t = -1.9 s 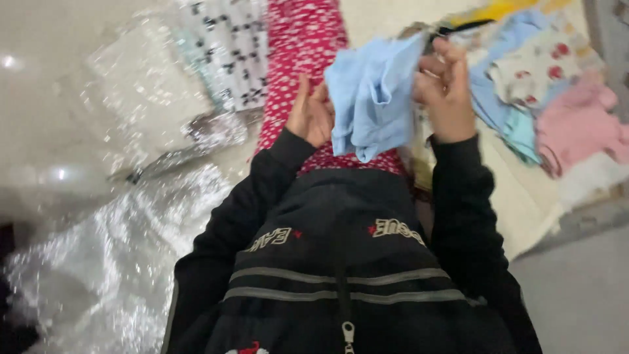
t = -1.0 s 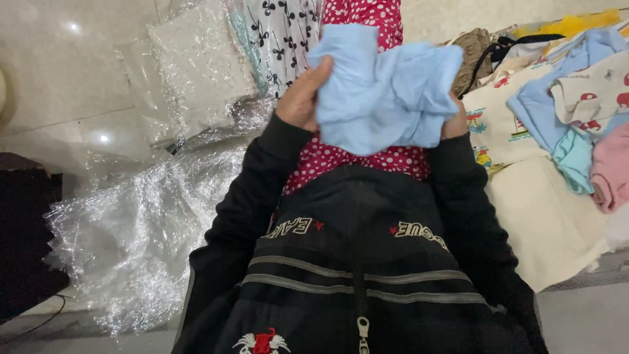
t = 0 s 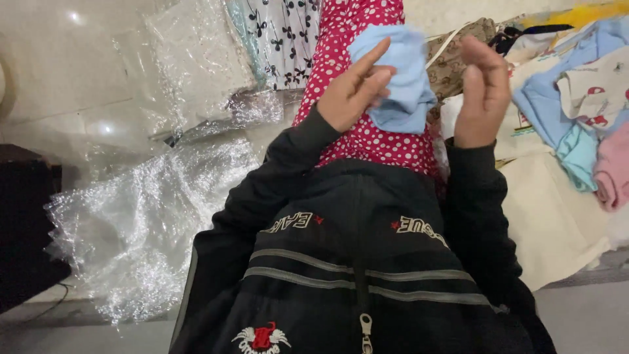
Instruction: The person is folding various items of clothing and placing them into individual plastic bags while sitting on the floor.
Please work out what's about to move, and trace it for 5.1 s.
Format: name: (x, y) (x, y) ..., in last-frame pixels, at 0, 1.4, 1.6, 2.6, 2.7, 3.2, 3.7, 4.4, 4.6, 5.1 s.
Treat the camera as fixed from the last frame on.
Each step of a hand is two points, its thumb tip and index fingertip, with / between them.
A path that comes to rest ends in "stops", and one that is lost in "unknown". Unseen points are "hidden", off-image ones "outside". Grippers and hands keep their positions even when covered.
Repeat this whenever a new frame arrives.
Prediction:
light blue garment: (398, 79) (387, 71) (407, 67) stops
clear plastic bag: hidden (105, 156) (146, 99) (347, 53) (344, 44) (360, 45) (351, 36) (282, 46) (285, 51) (299, 50)
left hand: (379, 80)/(380, 43) (141, 181)/(145, 177) (161, 123)/(161, 117) (367, 69)/(341, 27) (391, 82)/(356, 26) (369, 92)/(351, 41) (376, 83)/(379, 49) (291, 87)/(303, 54) (346, 130)/(364, 123) (298, 102)/(291, 61)
right hand: (467, 72)/(467, 46) (386, 93)/(373, 79) (365, 104)/(353, 88) (410, 49)/(384, 32) (400, 53)/(368, 32) (384, 69)/(363, 44) (371, 73)/(370, 39) outside (286, 58)/(269, 57) (312, 98)/(294, 76)

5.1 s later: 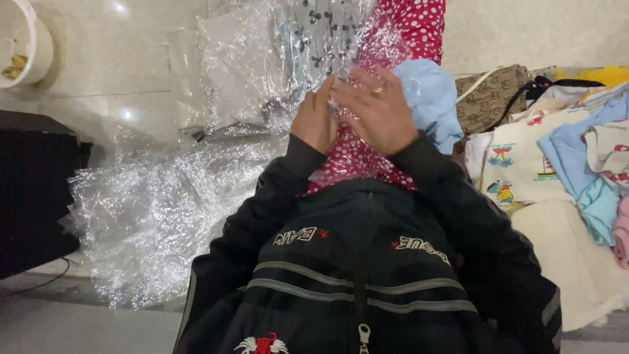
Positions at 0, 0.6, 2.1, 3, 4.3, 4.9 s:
light blue garment: (430, 98) (418, 90) (401, 40) (378, 40) (376, 115) (369, 76)
clear plastic bag: (339, 69) (362, 89) (435, 69) (415, 78) (413, 111) (401, 93)
left hand: (328, 116)/(329, 78) (335, 95)/(338, 88) (451, 150)/(474, 118) (347, 92)/(350, 103) (327, 144)/(334, 152) (393, 99)/(392, 66)
right hand: (345, 115)/(332, 93) (400, 113)/(435, 73) (460, 147)/(454, 142) (487, 27)/(483, 32) (491, 163)/(495, 169) (399, 99)/(408, 68)

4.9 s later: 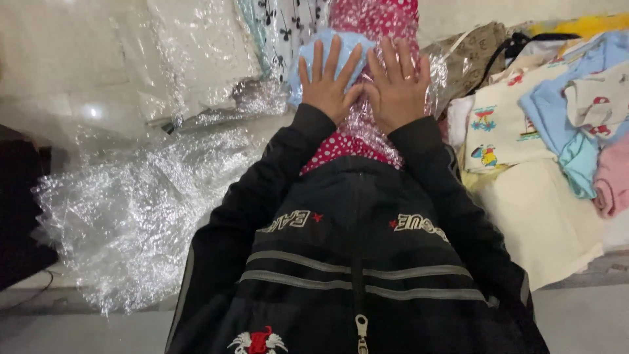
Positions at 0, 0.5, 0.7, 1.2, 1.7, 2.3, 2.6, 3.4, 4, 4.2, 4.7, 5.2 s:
light blue garment: (332, 64) (331, 81) (331, 78) (348, 78) (345, 94) (348, 85) (348, 90) (258, 44) (276, 47) (270, 48) (256, 54) (256, 54)
clear plastic bag: (369, 79) (364, 92) (365, 87) (382, 82) (379, 94) (367, 88) (363, 89) (276, 36) (282, 41) (277, 23) (265, 39) (265, 39)
pink garment: (612, 177) (612, 177) (612, 177) (612, 177) (612, 177) (612, 177) (612, 177) (612, 177) (612, 177) (612, 177) outside (532, 109)
left hand: (363, 86)/(357, 52) (320, 78)/(298, 66) (315, 77)/(304, 70) (308, 67)/(310, 77) (292, 110)/(293, 118) (354, 105)/(343, 70) (330, 95)/(309, 72) (245, 71)/(235, 82) (278, 51)/(265, 16) (301, 62)/(278, 24) (324, 67)/(301, 30) (419, 139)/(427, 86)
right hand: (366, 85)/(371, 52) (412, 91)/(441, 73) (416, 96)/(428, 88) (461, 92)/(463, 87) (461, 88)/(461, 87) (365, 99)/(368, 67) (390, 83)/(404, 54) (368, 23)/outside (379, 89)/(384, 63) (391, 93)/(399, 65) (593, 180)/outside (607, 117)/(628, 77)

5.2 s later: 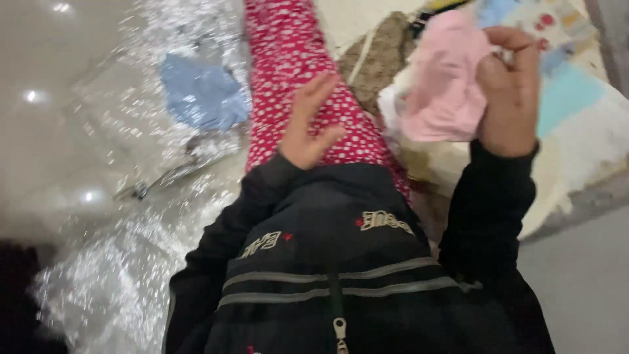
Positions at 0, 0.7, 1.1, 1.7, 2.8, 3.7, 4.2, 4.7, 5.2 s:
pink garment: (447, 79) (287, 120) (308, 93) (304, 99) (304, 99) (304, 99) (290, 92) (289, 88) (360, 18)
clear plastic bag: hidden hidden hidden hidden (96, 270) (222, 80) (216, 103) (222, 96) (242, 87)
left hand: (347, 132)/(338, 84) (243, 125)/(245, 99) (293, 102)/(285, 74) (197, 217)/(157, 227) (106, 229)/(108, 227) (245, 103)/(228, 82) (197, 98)/(193, 83) (208, 92)/(203, 80) (234, 69)/(229, 50)
right hand: (487, 71)/(491, 34) (265, 116)/(247, 73) (325, 56)/(311, 55) (311, 95)/(300, 80) (283, 124)/(270, 116) (249, 83)/(239, 74) (290, 107)/(273, 64) (292, 122)/(276, 78) (335, 41)/(323, 15)

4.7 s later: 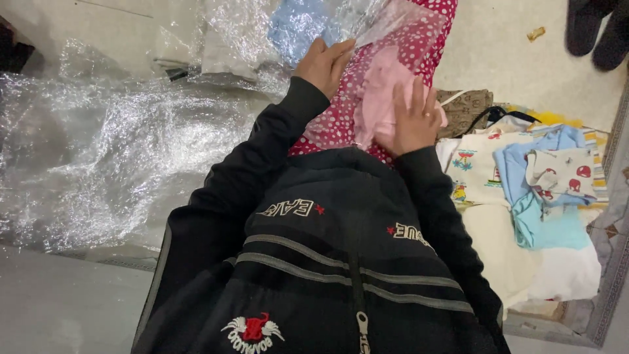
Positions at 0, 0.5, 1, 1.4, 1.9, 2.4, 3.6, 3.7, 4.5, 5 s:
pink garment: (391, 98) (523, 95) (426, 129) (445, 60) (424, 56) (433, 53) (432, 96) (415, 115) (405, 116) (399, 115)
clear plastic bag: (354, 69) (374, 73) (401, 75) (439, 85) (430, 89) (427, 89) (435, 87) (426, 99) (416, 99) (402, 96)
left hand: (346, 57)/(350, 43) (383, 54)/(390, 34) (450, 105)/(457, 108) (462, 157)/(486, 135) (437, 162)/(457, 149) (365, 93)/(360, 93) (347, 100)/(339, 104) (340, 114)/(337, 116) (412, 130)/(420, 91) (371, 88)/(345, 55)
right hand: (378, 129)/(399, 85) (508, 104)/(506, 73) (434, 110)/(431, 100) (436, 140)/(431, 133) (558, 110)/(567, 96) (497, 74)/(494, 78) (501, 154)/(501, 159) (481, 160)/(479, 167) (419, 105)/(437, 78) (443, 103)/(453, 93)

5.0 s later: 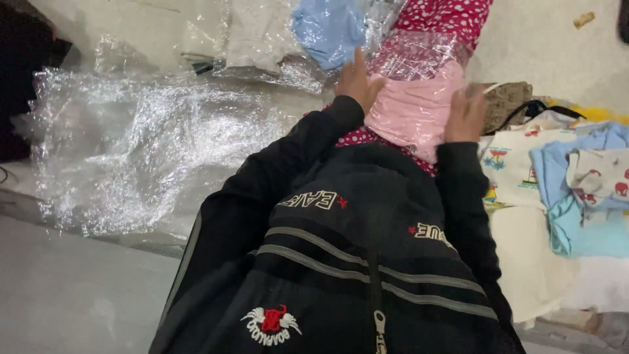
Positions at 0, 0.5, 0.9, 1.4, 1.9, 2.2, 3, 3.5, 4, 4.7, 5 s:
pink garment: (413, 108) (393, 56) (375, 30) (369, 36) stops
clear plastic bag: (415, 88) (411, 45) (377, 27) (366, 36) stops
white Spider-Man print top with blue trim: (599, 177) (599, 177) (599, 177) outside outside (469, 113) (435, 108) (434, 88) (440, 96) (447, 97) (493, 56)
left hand: (383, 82)/(357, 49) (330, 50)/(337, 50) (340, 79)/(343, 89) (408, 123)/(408, 123) (425, 138)/(435, 129) (443, 135)/(456, 106) (408, 115)/(414, 118) (386, 91)/(386, 86) (405, 90)/(403, 80) (397, 96)/(405, 82) (420, 23)/(418, 16)
right hand: (458, 94)/(469, 84) (522, 81)/(578, 52) (450, 112)/(462, 92) (580, 190)/outside outside (489, 134)/(495, 108) (485, 92)/(478, 82) (478, 110)/(485, 95) (490, 113)/(493, 101) (509, 108)/(522, 108) (599, 59)/(628, 41)

